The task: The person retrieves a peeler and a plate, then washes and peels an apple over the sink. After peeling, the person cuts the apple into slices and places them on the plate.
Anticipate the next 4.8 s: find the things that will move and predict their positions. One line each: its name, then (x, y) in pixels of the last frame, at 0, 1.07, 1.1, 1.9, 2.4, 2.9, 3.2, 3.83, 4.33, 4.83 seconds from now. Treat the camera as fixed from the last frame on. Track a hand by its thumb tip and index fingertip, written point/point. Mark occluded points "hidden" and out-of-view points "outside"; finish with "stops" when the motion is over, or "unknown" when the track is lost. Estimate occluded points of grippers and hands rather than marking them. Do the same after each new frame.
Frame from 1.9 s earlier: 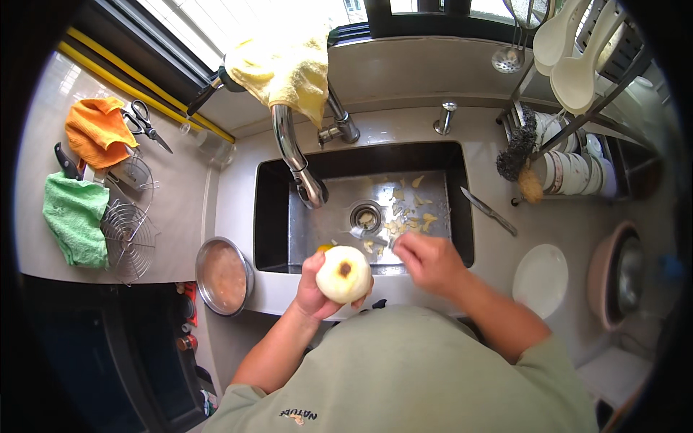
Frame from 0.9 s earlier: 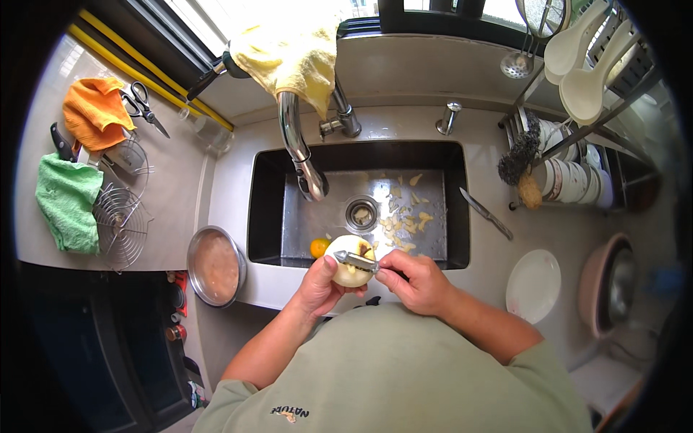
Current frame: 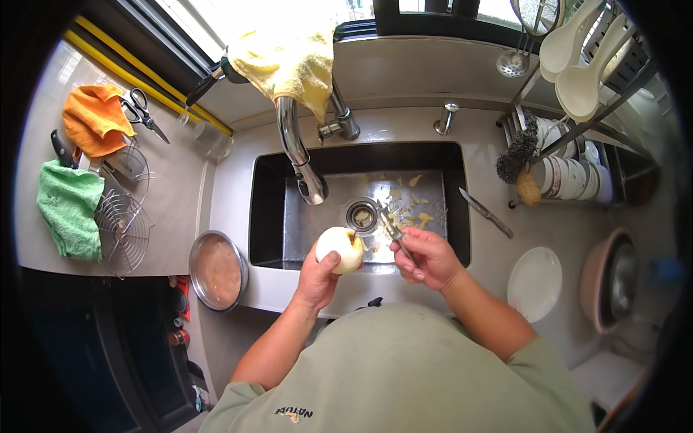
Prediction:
peeled apple: (340, 250) (378, 241) (379, 241) (362, 248) (359, 257) (342, 249) (324, 258) (339, 264) (357, 256) (378, 243)
metal peeler: (394, 233) (411, 259) (411, 258) (404, 233) (373, 266) (426, 232) (462, 246) (481, 289) stops
paring knife: (486, 213) (486, 213) (486, 213) (486, 213) (486, 213) (486, 213) (486, 213) (485, 213) (458, 220) (403, 269)
left hand: (331, 251)/(348, 234) (344, 243)/(356, 253) (345, 245)/(349, 249) (377, 270)/(352, 222) (374, 277)/(356, 234) (341, 257)/(340, 234) (307, 254)/(326, 244) (303, 249)/(350, 247) (316, 252)/(368, 241) (346, 225)/(386, 221)
right hand: (396, 241)/(394, 248) (395, 224)/(382, 238) (396, 222)/(381, 237) (408, 247)/(410, 246) (390, 274)/(394, 269) (425, 241)/(431, 244) (451, 249)/(453, 254) (486, 245)/(488, 240) (461, 241)/(461, 230) (411, 289)/(417, 262)

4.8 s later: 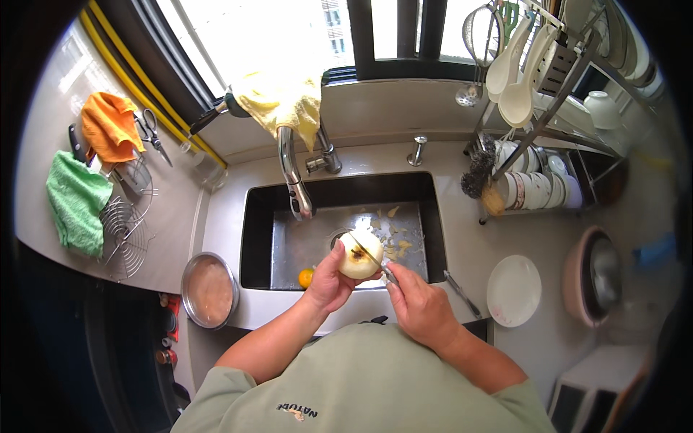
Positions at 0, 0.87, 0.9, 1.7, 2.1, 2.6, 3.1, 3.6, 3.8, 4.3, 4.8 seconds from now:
peeled apple: (360, 254) (363, 235) (364, 234) (376, 240) (375, 246) (368, 246) (367, 247) stops
left hand: (332, 236)/(366, 236) (371, 247)/(365, 214) (373, 247)/(366, 214) (388, 253)/(367, 207) (383, 252)/(364, 212) (379, 255)/(356, 212) (378, 258)/(350, 210) (374, 253)/(358, 217) (378, 259)/(358, 215) (380, 264)/(360, 216) (373, 259)/(354, 218)
right hand: (391, 289)/(394, 263) (382, 280)/(389, 258) (383, 279)/(388, 261) (391, 278)/(384, 282) (388, 278)/(381, 285) (382, 275)/(376, 284) stops

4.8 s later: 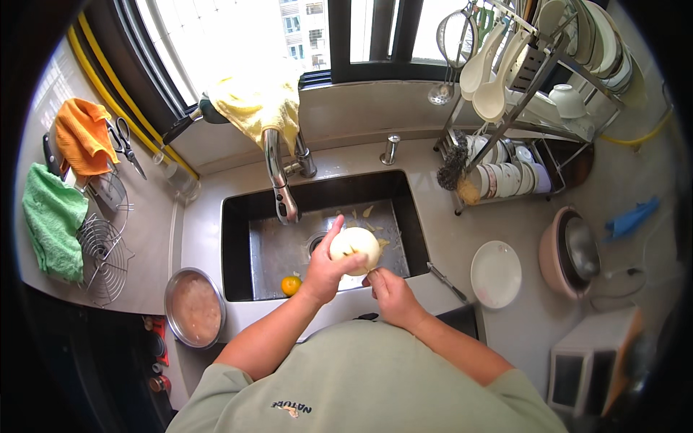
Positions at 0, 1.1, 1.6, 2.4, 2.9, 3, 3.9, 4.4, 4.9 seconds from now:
peeled apple: (355, 250) (360, 243) (362, 257) (392, 272) (435, 271) (450, 272) (481, 277) (480, 276) (490, 272)
paring knife: (367, 273) (416, 256) (406, 268) (414, 290) (446, 290) (456, 290) (487, 292) (501, 285) (496, 290)
left hand: (365, 257)/(338, 220) (325, 217)/(368, 219) (347, 258)/(363, 230) (387, 283)/(401, 247) (435, 290)/(443, 247) (451, 289)/(457, 249) (491, 281)/(480, 266) (487, 286)/(478, 261) (499, 283)/(484, 257)
right hand: (371, 274)/(367, 283) (423, 280)/(414, 283) (408, 287)/(408, 284) (424, 309)/(425, 302) (447, 307)/(455, 310) (456, 304)/(462, 308) (487, 298)/(490, 303) (500, 296)/(499, 300) (499, 303)/(501, 297)

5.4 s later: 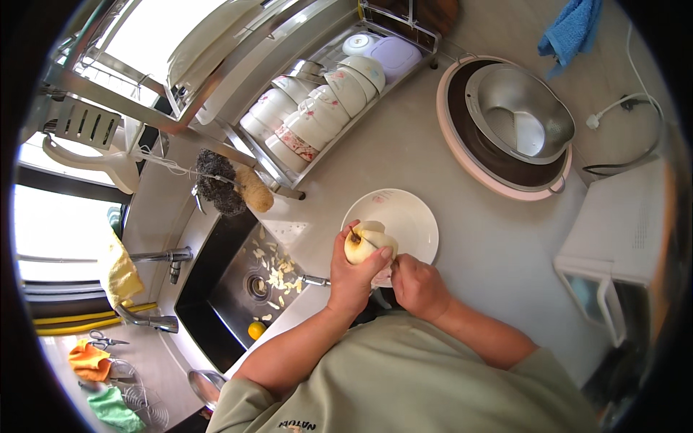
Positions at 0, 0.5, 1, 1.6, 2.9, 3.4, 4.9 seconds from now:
peeled apple: (366, 247) (359, 249) (361, 260) (338, 269) (360, 262) stops
paring knife: (382, 252) (388, 245) (406, 223) (414, 229) (371, 250) (388, 245) (404, 234)
apple wedge: hidden hidden (395, 245) (404, 251) (375, 274) (388, 274) (387, 269)
left hand: (385, 249)/(360, 223) (371, 244)/(360, 236) (372, 272)/(358, 239) (324, 279)/(336, 239) (356, 275)/(347, 240) (370, 277)/(358, 241) (381, 283)/(355, 243)
right hand: (395, 269)/(397, 266) (396, 264)/(403, 264) (391, 254)/(391, 243) (415, 237)/(396, 238) (360, 291)/(370, 265) (372, 292)/(386, 267) (389, 271)/(385, 256)

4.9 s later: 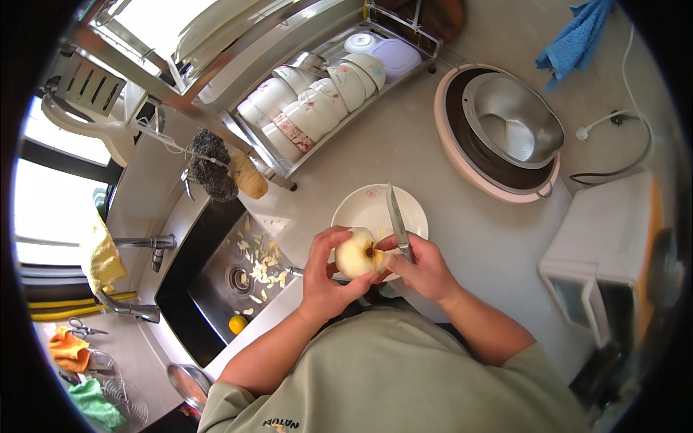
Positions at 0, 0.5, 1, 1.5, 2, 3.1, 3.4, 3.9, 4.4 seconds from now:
peeled apple: (356, 253) (364, 250) (359, 232) (355, 210) stops
paring knife: (398, 227) (410, 222) (427, 227) (429, 213) (254, 246) (197, 341) (201, 347) (191, 328) (192, 311)
apple wedge: (380, 261) (386, 260) (388, 260) (377, 243) (247, 278) (198, 330) (205, 336) (200, 321) (198, 309)
left hand: (373, 275)/(349, 234) (379, 271)/(361, 231) (365, 231)/(359, 211) (349, 235)/(340, 208) (238, 289)/(251, 272) (187, 333)/(200, 327) (194, 338)/(209, 336) (192, 325)/(204, 325) (184, 309)/(201, 303)
right hand: (383, 263)/(377, 248) (389, 257)/(384, 249) (406, 257)/(396, 249) (398, 240)/(391, 234) (261, 276)/(260, 252) (215, 351)/(193, 325) (218, 353)/(194, 334) (212, 333)/(188, 322) (209, 318)/(192, 307)

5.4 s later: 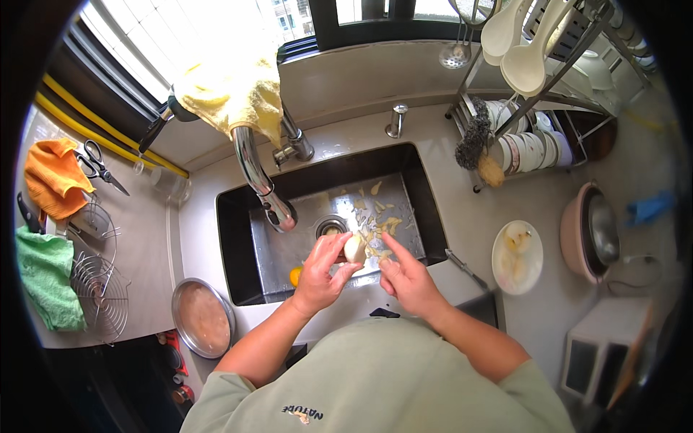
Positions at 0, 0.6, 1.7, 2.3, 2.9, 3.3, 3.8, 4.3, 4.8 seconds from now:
paring knife: (381, 260) (360, 246) (361, 250) (362, 260) (362, 280) (359, 278) (374, 249) (386, 269) (500, 269)
apple wedge: (354, 248) (354, 250) (354, 254) (354, 260) (348, 277) (345, 276) (342, 276) (328, 286) (446, 287)
left hand: (358, 265)/(352, 234) (358, 266)/(350, 240) (351, 265)/(347, 240) (354, 273)/(347, 250) (347, 288)/(335, 260) (347, 287)/(337, 264) (339, 288)/(329, 259) (323, 295)/(319, 269) (442, 297)/(443, 273)
right hand: (381, 263)/(382, 237) (372, 262)/(365, 239) (367, 263)/(357, 243) (368, 270)/(359, 249) (366, 290)/(357, 262) (358, 288)/(349, 264) (377, 258)/(378, 238) (390, 285)/(402, 250) (493, 285)/(501, 273)

